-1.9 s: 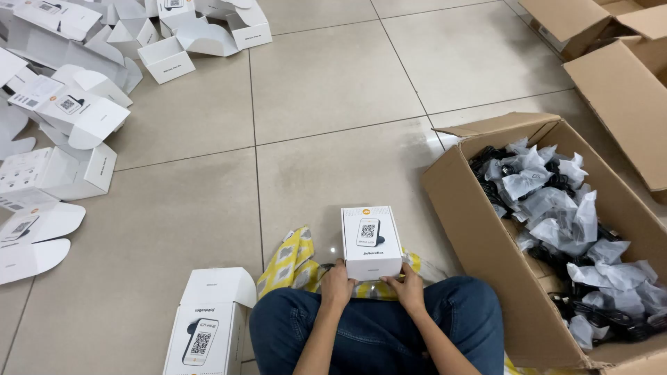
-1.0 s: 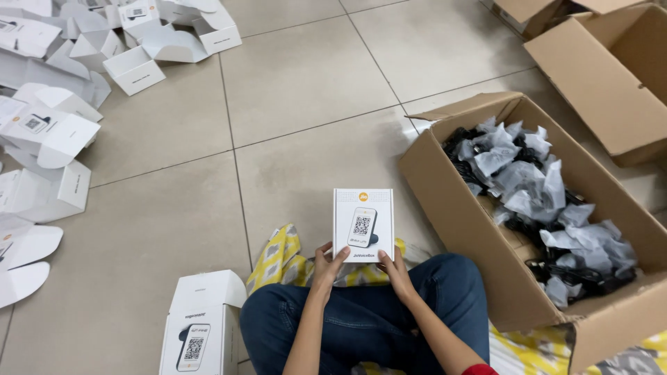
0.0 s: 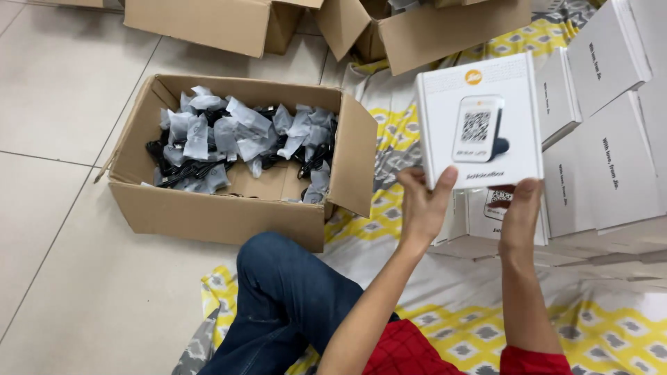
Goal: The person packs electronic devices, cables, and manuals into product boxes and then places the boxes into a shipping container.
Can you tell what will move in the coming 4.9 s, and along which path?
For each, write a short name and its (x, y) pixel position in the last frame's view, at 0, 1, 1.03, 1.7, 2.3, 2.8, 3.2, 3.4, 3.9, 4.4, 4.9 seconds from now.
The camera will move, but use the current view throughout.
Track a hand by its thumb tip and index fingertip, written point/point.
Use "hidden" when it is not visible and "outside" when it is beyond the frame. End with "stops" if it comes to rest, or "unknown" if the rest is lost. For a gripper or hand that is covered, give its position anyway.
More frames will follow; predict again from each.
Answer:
white JioVoiceBox product box: (479, 123) (529, 87) (529, 87) hidden hidden hidden hidden hidden hidden hidden hidden
white JioVoiceBox product box: outside outside outside outside outside outside (99, 374) (170, 328) (166, 339) (167, 328) (177, 315)
left hand: (454, 172)/(421, 174) (487, 121)/(473, 103) (478, 125)/(465, 107) outside outside outside (146, 366)/(143, 366) (219, 295)/(222, 286) (193, 351)/outside (213, 333)/(174, 354) (178, 362)/outside
right hand: (531, 180)/(517, 164) (495, 177)/(528, 158) (497, 178)/(530, 159) outside outside outside (53, 364)/(26, 359) (143, 288)/(133, 273) (206, 295)/(215, 272) (203, 308)/(226, 303) (219, 302)/(214, 300)

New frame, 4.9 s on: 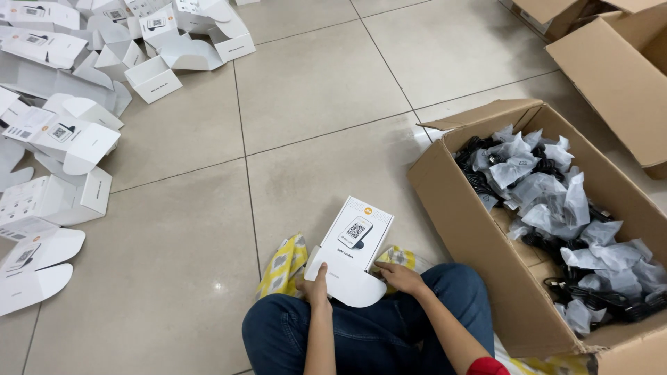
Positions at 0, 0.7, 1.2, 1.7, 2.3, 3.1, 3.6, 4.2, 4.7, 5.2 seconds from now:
white JioVoiceBox product box: (353, 242) (358, 238) (364, 240) (375, 237) (366, 248) (366, 253) (367, 252) stops
left hand: (326, 266)/(301, 278) (360, 261)/(362, 253) (372, 261)/(373, 252) (376, 240)/(380, 225) (372, 228)/(344, 210) (374, 272)/(361, 237) (372, 274)/(358, 236) (369, 266)/(370, 268) (368, 275)/(369, 275) (369, 272)/(370, 269)
right hand: (381, 271)/(376, 263) (373, 292)/(374, 280) (371, 274)/(369, 260) (375, 280)/(372, 256) (376, 302)/(379, 290) (371, 300)/(377, 271) (369, 300)/(378, 271) (368, 296)/(382, 289) (371, 296)/(379, 287) (373, 297)/(381, 282)

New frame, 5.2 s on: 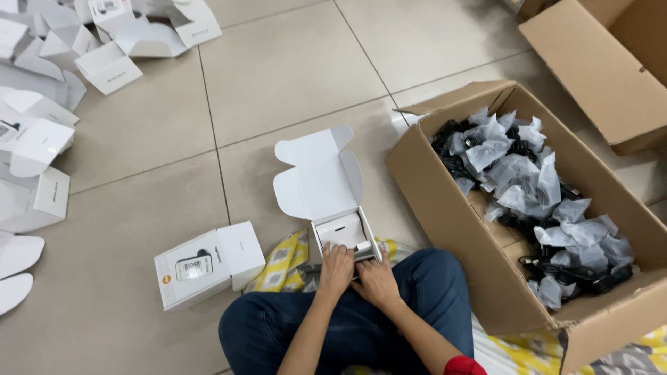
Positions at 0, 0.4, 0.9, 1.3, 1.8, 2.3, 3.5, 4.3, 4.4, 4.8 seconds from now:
coiled black USB cable: hidden hidden hidden hidden hidden (444, 186) (329, 223) (349, 226) (351, 226) (361, 228)
power adapter in translucent wrap: hidden hidden hidden hidden (498, 164) (505, 162) (403, 225) (359, 233) (358, 234) (356, 238)
left hand: (348, 259)/(349, 256) (350, 262)/(345, 256) (390, 234)/(393, 223) (508, 227)/(497, 218) (463, 196)/(467, 171) (458, 199)/(451, 190) (316, 242)/(312, 237) (362, 253)/(347, 219) (362, 253)/(345, 220) (353, 248)/(347, 233)
right hand: (352, 283)/(359, 268) (352, 285)/(361, 271) (396, 255)/(402, 234) (501, 205)/(510, 196) (495, 183)/(499, 153) (498, 179)/(497, 170) (401, 223)/(400, 219) (358, 245)/(358, 229) (357, 246)/(357, 233) (363, 231)/(368, 215)

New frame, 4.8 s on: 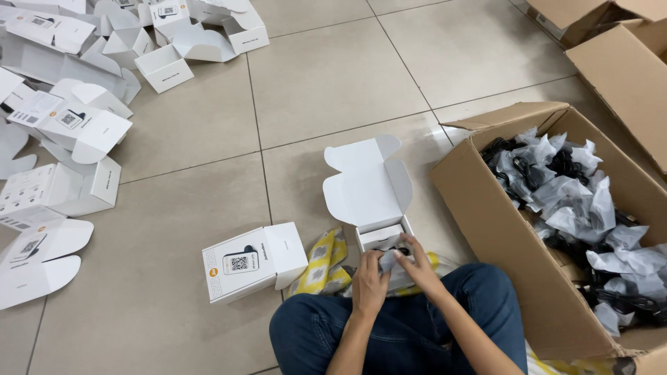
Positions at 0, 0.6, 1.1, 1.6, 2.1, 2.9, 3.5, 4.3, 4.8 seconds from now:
power adapter in translucent wrap: (389, 259) (393, 258) (371, 254) (380, 255) (384, 253) (382, 248) (378, 242) hidden hidden
left hand: (386, 271)/(381, 255) (396, 286)/(386, 248) (379, 262)/(357, 245) (375, 261)/(376, 246) (382, 261)/(380, 244) (377, 251)/(375, 231) (383, 251)/(379, 254) (379, 241)/(371, 230) (376, 260)/(381, 238)
right hand: (396, 253)/(400, 236) (396, 273)/(401, 235) (407, 265)/(416, 235) (405, 274)/(406, 259) (406, 276)/(403, 258) (410, 277)/(405, 258) (400, 276)/(427, 238) (400, 280)/(412, 243) (398, 281)/(411, 240)

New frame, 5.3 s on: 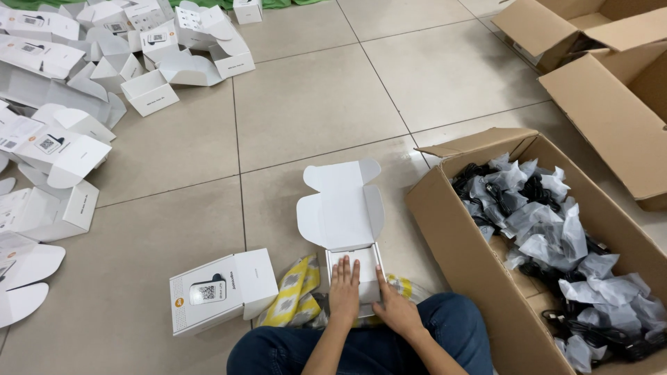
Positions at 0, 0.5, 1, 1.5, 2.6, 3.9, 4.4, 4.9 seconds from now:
left hand: (359, 292)/(355, 259) (353, 276)/(351, 252) (353, 275)/(353, 250) (316, 226)/(301, 219) (346, 304)/(341, 298) (347, 300)/(334, 298) stops
right hand: (371, 306)/(380, 265) (376, 309)/(380, 266) (376, 306)/(382, 265) (375, 307)/(380, 267) (385, 287)/(382, 278) (367, 283)/(374, 292) (361, 292)/(375, 290) (362, 293)/(367, 286)

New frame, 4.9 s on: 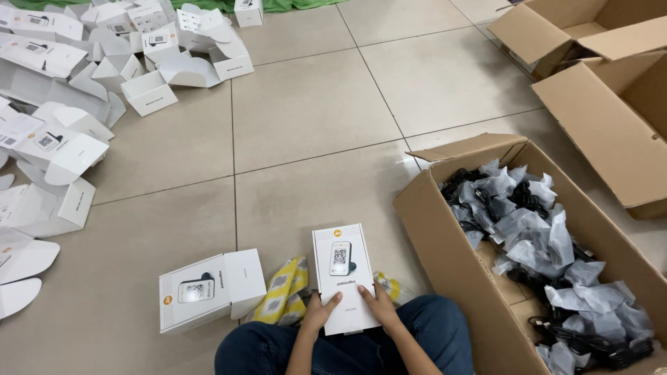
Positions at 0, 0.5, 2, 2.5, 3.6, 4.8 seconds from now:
white JioVoiceBox product box: (344, 271) (349, 266) (363, 253) (357, 257) (351, 261) outside
left hand: (341, 294)/(334, 290) (354, 298)/(333, 284) (355, 291)/(337, 278) (344, 301)/(338, 276) (335, 279)/(332, 293) outside
right hand: (360, 286)/(365, 280) (356, 292)/(370, 280) (377, 283)/(390, 281) (377, 286)/(383, 274) (375, 279)/(379, 291) outside

